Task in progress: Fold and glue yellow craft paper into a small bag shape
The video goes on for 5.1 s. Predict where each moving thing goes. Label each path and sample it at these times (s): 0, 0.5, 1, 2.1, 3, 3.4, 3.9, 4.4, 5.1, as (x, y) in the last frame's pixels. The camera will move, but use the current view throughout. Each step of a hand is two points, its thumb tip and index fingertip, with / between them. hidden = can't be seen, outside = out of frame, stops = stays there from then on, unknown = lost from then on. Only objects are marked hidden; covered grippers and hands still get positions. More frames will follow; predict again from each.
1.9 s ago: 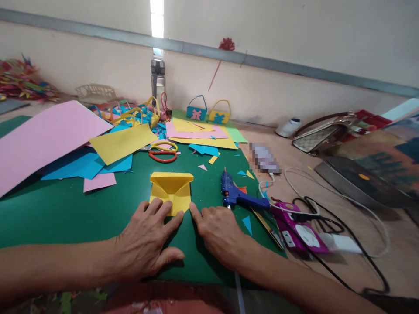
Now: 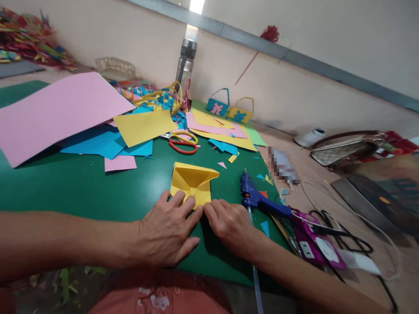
left hand: (199, 237)/(201, 210) (200, 239)/(201, 211) (198, 241)/(195, 219) (174, 191)/(171, 197) (172, 193)/(168, 199) (172, 200)/(166, 206) (173, 191)/(172, 190) (171, 198)/(170, 203) (191, 212)/(182, 211)
right hand: (211, 209)/(210, 219) (217, 203)/(214, 211) (207, 203)/(204, 205) (198, 211)/(182, 200) (196, 213)/(180, 202) (198, 212)/(187, 207) (198, 216)/(186, 209) (201, 219)/(191, 214) (214, 212)/(204, 205)

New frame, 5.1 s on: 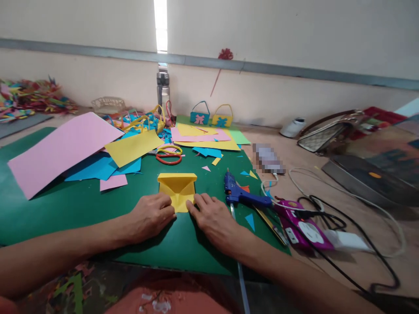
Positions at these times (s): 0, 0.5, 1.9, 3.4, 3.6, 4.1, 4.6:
folded yellow paper bag: (177, 191) (177, 193) (198, 181) (196, 186) (197, 183) (191, 195) (192, 180)
left hand: (175, 214)/(170, 215) (173, 203)/(174, 203) (201, 201)/(198, 190) (192, 191)/(188, 199) (194, 194)/(180, 203) (196, 191)/(185, 202) (190, 180)/(188, 185)
right hand: (198, 212)/(189, 207) (200, 218)/(194, 217) (211, 183)/(207, 191) (201, 175)/(202, 182) (204, 168)/(207, 176) (197, 174)/(198, 181) (209, 177)/(206, 171)

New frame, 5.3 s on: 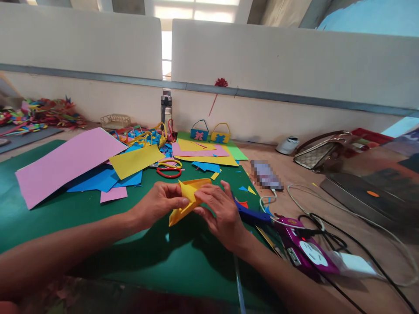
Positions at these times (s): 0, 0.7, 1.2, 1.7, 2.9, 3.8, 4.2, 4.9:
folded yellow paper bag: (189, 198) (190, 194) (191, 194) (191, 199) (192, 210) (192, 213) (192, 212) (194, 219)
left hand: (190, 202)/(190, 202) (188, 194)/(182, 189) (187, 191)/(187, 172) (188, 190)/(192, 178) (195, 205)/(197, 206) (192, 205)/(198, 207) (194, 210)/(196, 208) (195, 211)/(198, 210)
right hand: (196, 204)/(194, 197) (205, 194)/(203, 194) (204, 196)/(201, 199) (206, 195)/(202, 197) (203, 203)/(199, 208) (203, 207)/(198, 211) stops

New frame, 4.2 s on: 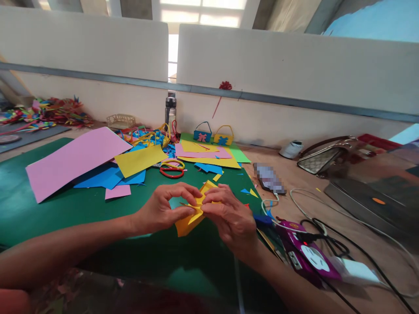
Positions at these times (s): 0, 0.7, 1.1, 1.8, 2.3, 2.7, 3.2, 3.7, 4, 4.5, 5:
folded yellow paper bag: (194, 211) (196, 218) (196, 218) (201, 221) (203, 219) (200, 211) (203, 213) (199, 215) (201, 216) (200, 221) (187, 175)
left hand: (197, 210)/(198, 207) (197, 211)/(200, 210) (199, 210)/(202, 212) (194, 209)/(205, 208) (198, 211)/(200, 209) (195, 204)/(199, 208) (196, 213)/(200, 219) (196, 212)/(199, 217) (196, 217)/(199, 225) (195, 210)/(200, 219) (174, 199)/(187, 202)
right hand: (206, 208)/(201, 212) (203, 209)/(200, 212) (204, 209)/(200, 213) (211, 207)/(208, 212) (214, 203)/(211, 207) (209, 207)/(206, 207) (203, 216)/(199, 219) (206, 213)/(204, 217) (208, 220)/(202, 225) (213, 217)/(206, 219) (209, 216)/(206, 207)

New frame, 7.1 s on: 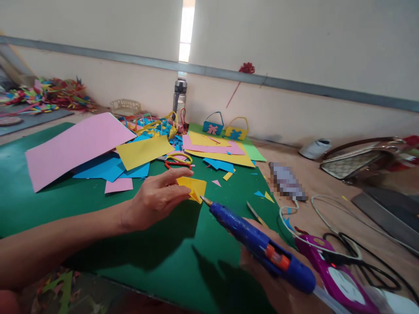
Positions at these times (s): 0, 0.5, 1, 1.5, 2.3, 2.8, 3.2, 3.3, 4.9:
folded yellow paper bag: (192, 189) (193, 193) (187, 191) (185, 191) (181, 191) (181, 192) (182, 192) (183, 192) (198, 205)
blue hot glue gun: (252, 240) (244, 246) (242, 246) (239, 247) (240, 253) (240, 254) (240, 253) (240, 253) hidden
left hand: (186, 193)/(190, 195) (190, 196)/(197, 193) (194, 202)/(199, 200) (194, 205)/(200, 203) (198, 213)/(205, 209) (198, 215)/(207, 210) (199, 216)/(207, 212) (199, 216)/(208, 213) (198, 214)/(197, 218)

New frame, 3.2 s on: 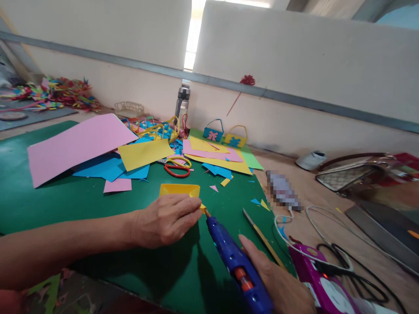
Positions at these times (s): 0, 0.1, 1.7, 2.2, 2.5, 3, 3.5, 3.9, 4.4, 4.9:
folded yellow paper bag: (181, 194) (181, 194) (195, 208) (197, 214) (194, 215) (196, 214) (195, 216) stops
blue hot glue gun: (234, 258) (234, 258) hidden (232, 218) (235, 222) (234, 228) (235, 233) (233, 235) stops
left hand: (196, 218)/(203, 216) (196, 219)/(205, 216) (195, 217)/(194, 221) (193, 219)/(194, 224) (199, 222)/(198, 211) (198, 222)/(199, 224) (201, 227)/(202, 228) (203, 230)/(202, 230) (201, 229)/(203, 230) (200, 228)/(199, 231)

